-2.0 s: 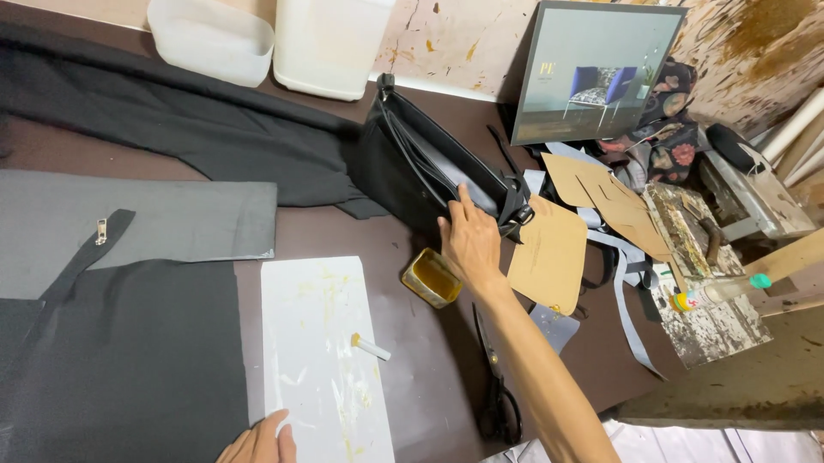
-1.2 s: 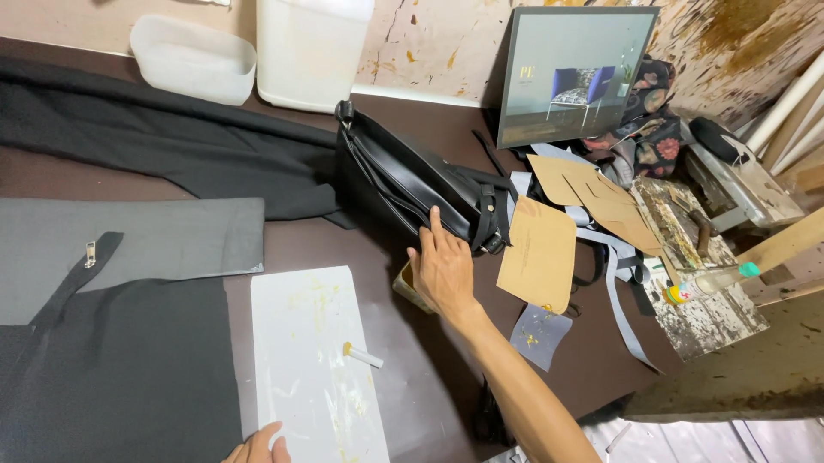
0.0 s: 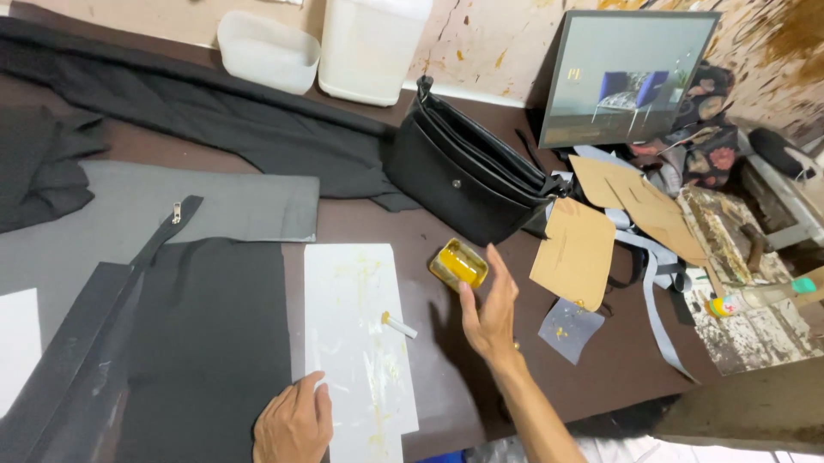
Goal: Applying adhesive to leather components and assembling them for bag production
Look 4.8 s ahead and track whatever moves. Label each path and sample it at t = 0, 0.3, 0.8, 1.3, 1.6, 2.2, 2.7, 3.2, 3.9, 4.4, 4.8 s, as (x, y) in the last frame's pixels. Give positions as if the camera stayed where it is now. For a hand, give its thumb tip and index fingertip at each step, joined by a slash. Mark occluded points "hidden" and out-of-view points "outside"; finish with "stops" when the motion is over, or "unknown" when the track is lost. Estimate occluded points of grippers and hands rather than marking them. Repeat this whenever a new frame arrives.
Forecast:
small white glue applicator: (399, 325) (399, 325) (443, 318) (403, 338) stops
gray-backed leather panel with glued edge: hidden hidden outside outside outside outside outside outside outside (148, 252) (161, 265)
left hand: (321, 388)/(321, 376) (320, 393)/(320, 378) (326, 395)/(323, 378) (338, 360)/(321, 321) (310, 320)/(278, 279) (114, 385)/(100, 364) outside outside outside (217, 289)/(215, 257) (16, 416)/outside
right hand: (463, 285)/(488, 253) (406, 354)/(424, 324) (443, 331)/(443, 326) (410, 350)/(419, 326) (410, 346)/(425, 318) (429, 332)/(432, 317) (426, 334)/(425, 323) (428, 335)/(424, 325) (427, 335)/(422, 328) (427, 334)/(420, 328) (415, 338)/(420, 327)

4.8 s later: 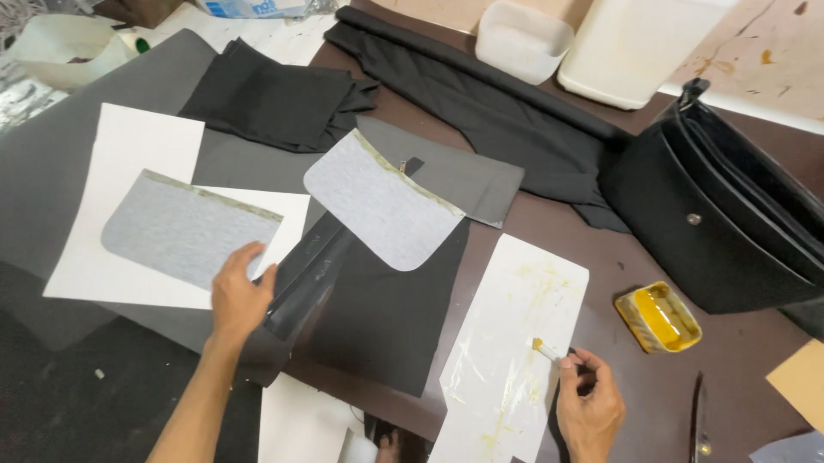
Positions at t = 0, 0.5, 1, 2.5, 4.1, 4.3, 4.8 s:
small white glue applicator: (548, 352) (552, 353) (552, 352) (556, 351) (635, 380) (627, 372) (633, 379)
gray-backed leather panel with glued edge: (191, 231) (191, 231) (191, 231) (207, 232) (661, 339) (564, 427) (452, 375)
left hand: (277, 271)/(266, 246) (241, 282)/(212, 261) (245, 284)/(213, 260) (202, 289)/(208, 260) (311, 294)/(306, 281) (404, 421)/(419, 399) (385, 449)/(411, 416)
right hand: (567, 362)/(577, 354) (537, 371)/(560, 351) (539, 369)/(561, 351) (560, 363)/(566, 354) (637, 400)/(640, 406) (632, 401)/(634, 399) outside

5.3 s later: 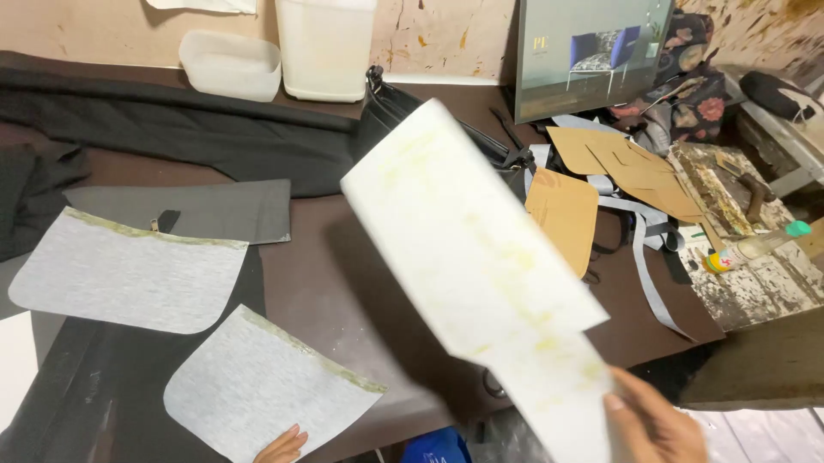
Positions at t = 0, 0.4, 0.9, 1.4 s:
glue-stained white card sheet: (483, 270) (703, 208) (607, 258) (607, 258)
gray-backed leather panel with glued edge: (264, 388) (309, 354) stops
small translucent plastic sheet: (553, 299) (553, 299) (549, 300) (537, 287)
left hand: outside/(310, 444) (347, 430)/(355, 408) (368, 440)/(359, 411) (341, 441)/(358, 413)
right hand: (614, 401)/(611, 369) (685, 333)/(698, 323) (560, 301)/(586, 300) (557, 283)/(567, 291)

